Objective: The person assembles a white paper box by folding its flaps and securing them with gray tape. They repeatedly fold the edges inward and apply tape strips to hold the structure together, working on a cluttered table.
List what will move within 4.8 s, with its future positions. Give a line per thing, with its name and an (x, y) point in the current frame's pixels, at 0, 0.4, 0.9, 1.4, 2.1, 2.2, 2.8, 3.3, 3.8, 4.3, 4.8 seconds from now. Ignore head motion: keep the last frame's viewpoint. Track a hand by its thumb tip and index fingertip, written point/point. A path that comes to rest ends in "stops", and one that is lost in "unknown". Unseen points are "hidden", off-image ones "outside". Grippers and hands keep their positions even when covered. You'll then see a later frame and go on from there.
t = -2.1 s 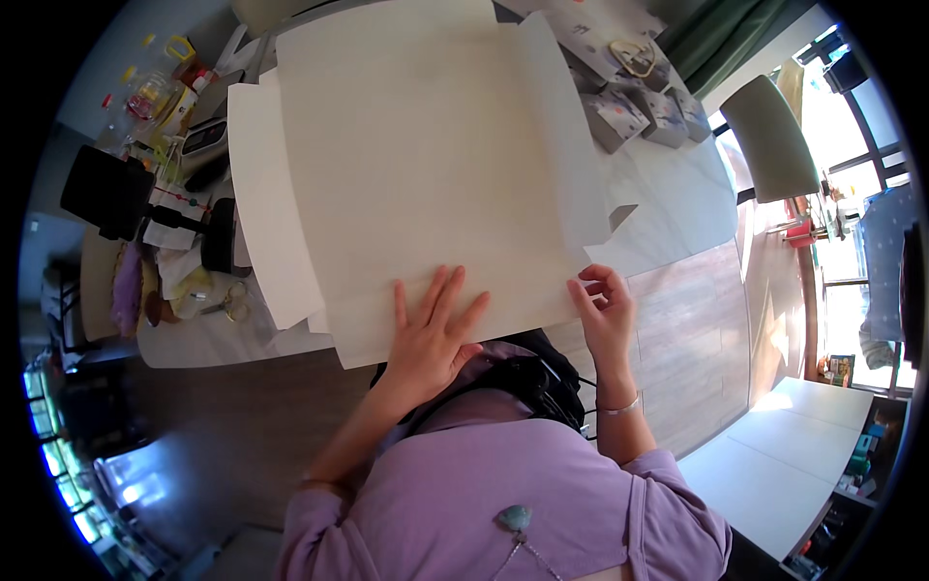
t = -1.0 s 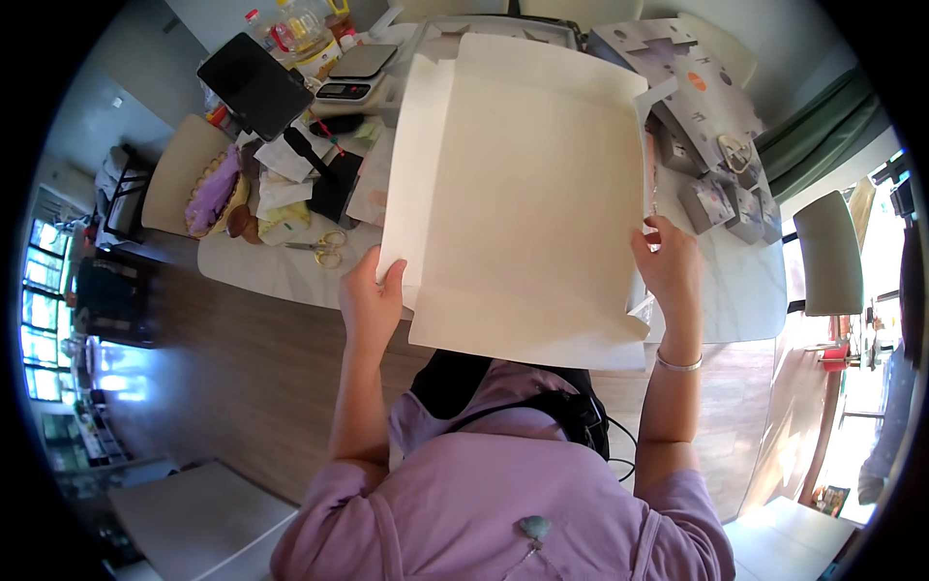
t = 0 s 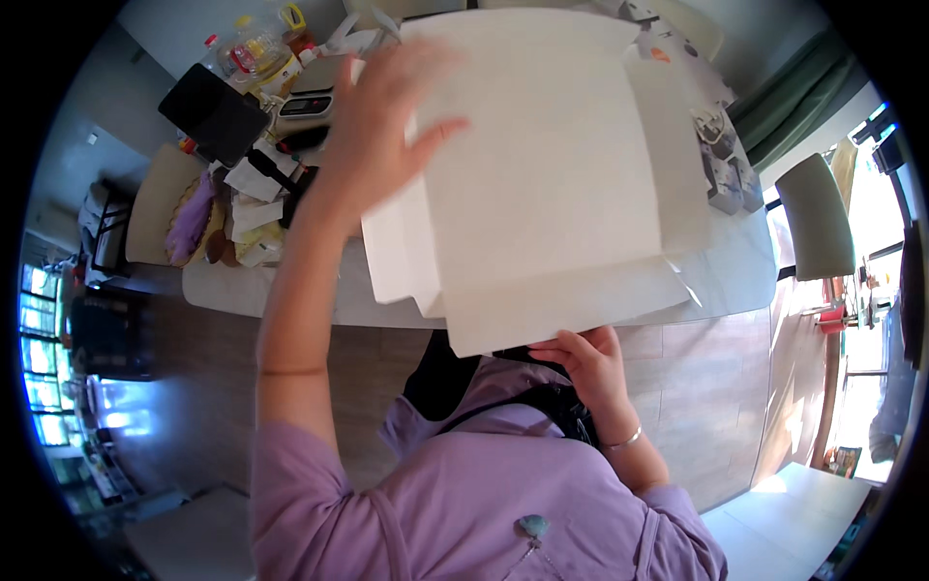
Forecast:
white paper box blank: (534, 163) (504, 167) (513, 170) (522, 161) (522, 144) (520, 144) (516, 156) stops
left hand: (458, 118)/(456, 71) (459, 330)/(439, 289) (423, 322)/(425, 323) (392, 313)/(404, 313) (418, 299)/(419, 273) (429, 304)/(420, 278) (422, 313)/(427, 303) (450, 324)/(449, 309) (450, 317)/(449, 307) (458, 317)/(452, 308) (472, 308)/(474, 304)
right hand: (561, 331)/(549, 314) (530, 332)/(518, 319) (564, 318)/(551, 308) (674, 295)/(652, 292) (677, 280)/(716, 272) (662, 282)/(697, 267) (514, 311)/(503, 299) (516, 317)/(504, 300) (478, 313)/(473, 308) (531, 311)/(524, 306) (529, 308)/(533, 305)

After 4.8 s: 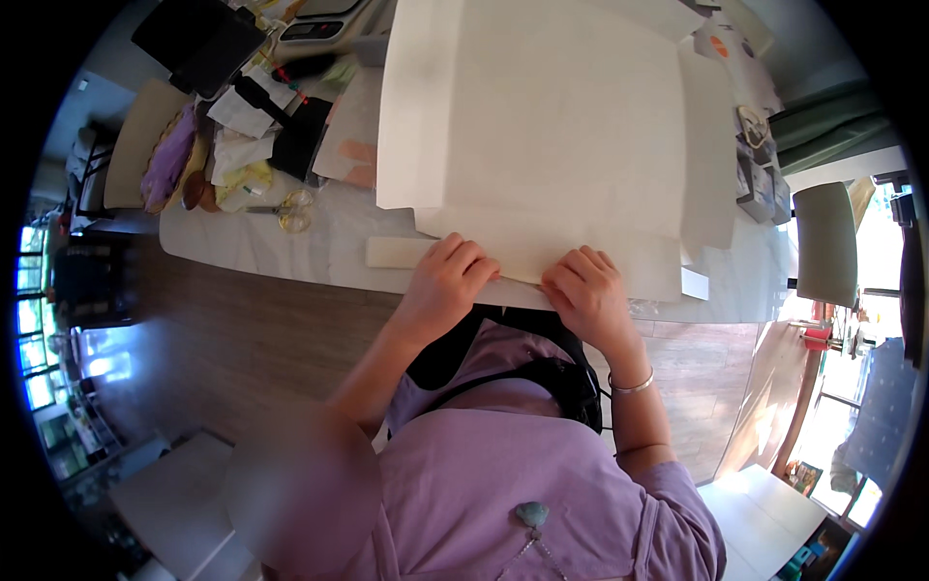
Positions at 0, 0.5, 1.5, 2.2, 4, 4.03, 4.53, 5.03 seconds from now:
white paper box blank: (568, 113) (556, 113) (556, 112) (551, 109) (549, 108) (549, 106) (549, 103) (538, 113)
left hand: (485, 275)/(489, 272) (534, 292)/(530, 281) (570, 296)/(572, 290) (553, 289)/(551, 287) (528, 266)/(509, 263) (528, 265)/(510, 263) (524, 263)/(509, 259) (509, 275)/(494, 273)
right hand: (548, 283)/(554, 282) (575, 291)/(578, 289) (604, 298)/(608, 292) (626, 303)/(632, 300) (538, 319)/(575, 269) (538, 320)/(576, 269) (507, 323)/(545, 261) (533, 328)/(573, 267)

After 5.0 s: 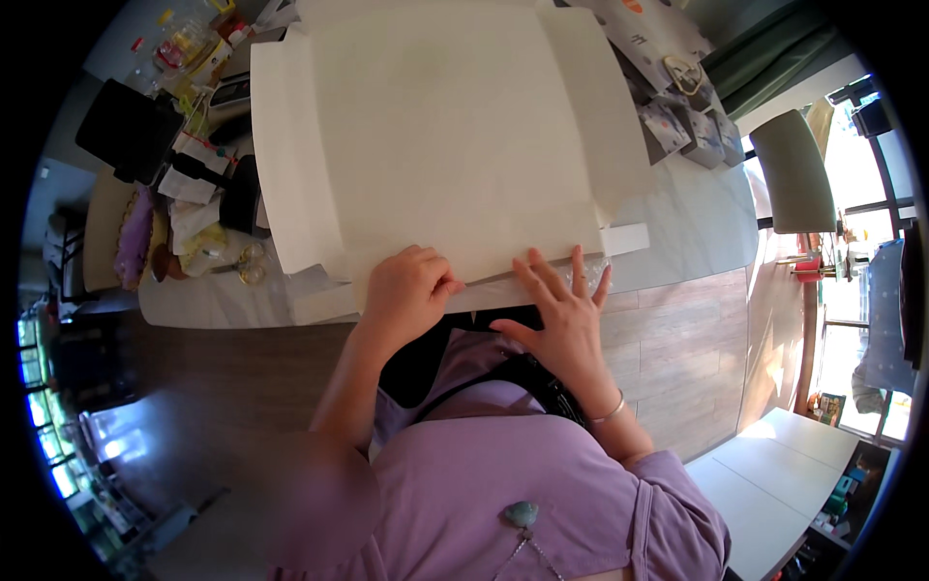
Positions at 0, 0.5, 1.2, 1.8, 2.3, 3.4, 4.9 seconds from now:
white paper box blank: (450, 119) (453, 120) (444, 136) (440, 123) (446, 120) (434, 140) (430, 131)
left hand: (458, 282)/(443, 283) (464, 284)/(449, 287) (397, 303)/(383, 301) (394, 305)/(386, 287) (419, 321)/(409, 290) (407, 317)/(402, 303) (409, 302)/(409, 284)
right hand: (495, 327)/(520, 259) (490, 333)/(521, 257) (461, 349)/(457, 278) (436, 362)/(417, 291) (460, 351)/(459, 275) (517, 286)/(501, 264) (446, 292)/(440, 286)

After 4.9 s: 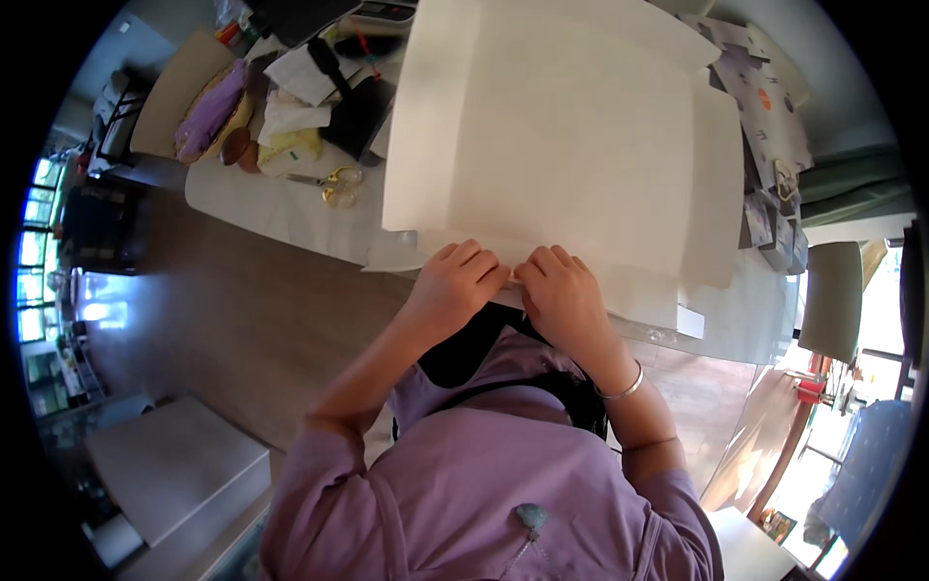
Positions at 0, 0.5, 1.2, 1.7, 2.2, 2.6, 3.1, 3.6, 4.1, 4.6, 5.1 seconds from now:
left hand: (491, 287)/(502, 271) (519, 296)/(529, 288) (552, 310)/(564, 302) (553, 314)/(546, 292) (552, 271)/(539, 259) (548, 268)/(530, 269) (487, 251)/(481, 248) (461, 240)/(450, 239) (458, 235)/(436, 232) (491, 247)/(500, 244) (501, 249)/(495, 218)
right hand: (532, 291)/(530, 284) (572, 307)/(572, 300) (616, 321)/(613, 312) (631, 325)/(641, 313) (635, 304)/(649, 294) (633, 298)/(644, 303) (631, 289)/(646, 292) (630, 290)/(644, 293) (630, 289)/(647, 287) (555, 266)/(571, 271) (556, 265)/(585, 252)

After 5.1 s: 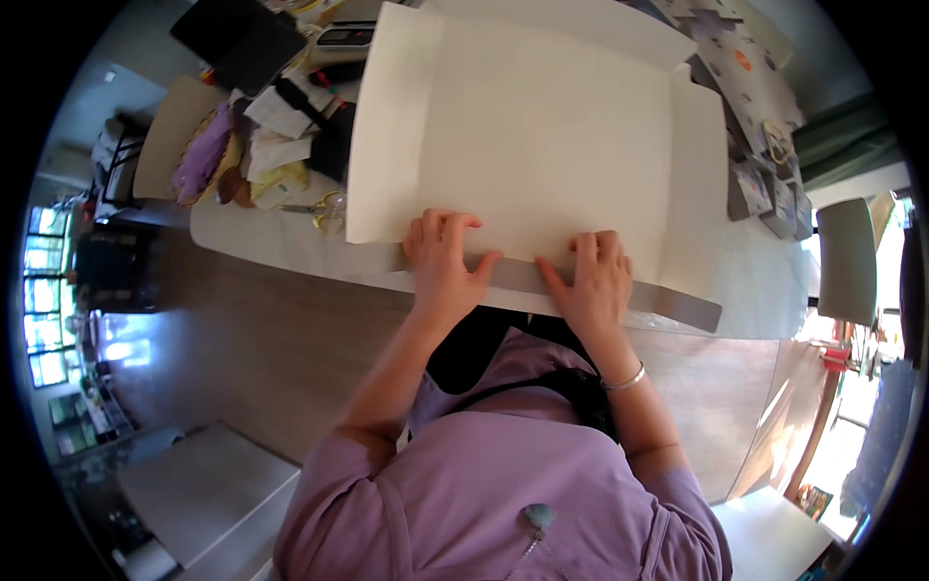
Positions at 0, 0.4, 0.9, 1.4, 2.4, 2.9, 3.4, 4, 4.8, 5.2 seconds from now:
white paper box blank: (549, 145) (547, 146) (549, 151) (548, 145) (532, 163) (645, 109) (652, 104) (575, 108) (571, 131) (569, 125)
left hand: (490, 253)/(479, 223) (500, 261)/(509, 215) (517, 277)/(508, 213) (520, 287)/(517, 233) (516, 347)/(523, 326) (570, 297)/(545, 240) (525, 156)/(471, 87) (480, 269)/(477, 214) (481, 303)/(483, 290) (478, 296)/(472, 287)
right hand: (547, 261)/(575, 245) (505, 284)/(520, 225) (531, 312)/(558, 237) (516, 332)/(543, 248) (700, 224)/(695, 214) (749, 320)/(757, 300) (672, 304)/(675, 284) (586, 320)/(578, 337) (525, 303)/(516, 289) (510, 298)/(507, 291)

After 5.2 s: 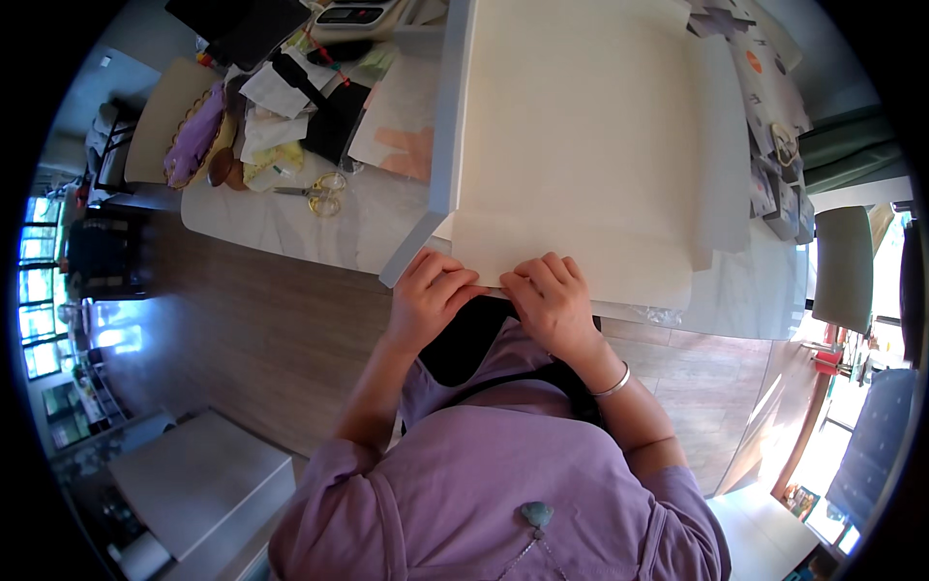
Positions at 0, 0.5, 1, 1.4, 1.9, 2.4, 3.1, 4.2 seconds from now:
left hand: (478, 285)/(472, 275) (474, 281)/(467, 272) (495, 287)/(492, 276) (513, 281)/(514, 273) (547, 296)/(547, 287) (564, 301)/(560, 295) (586, 303)/(583, 298) (601, 283)/(580, 279)
right hand: (512, 288)/(509, 281) (493, 284)/(496, 283) (546, 286)/(549, 285) (551, 285)/(556, 283) (568, 291)/(574, 294) (589, 301)/(590, 298) (632, 311)/(638, 311) (633, 288)/(651, 289)

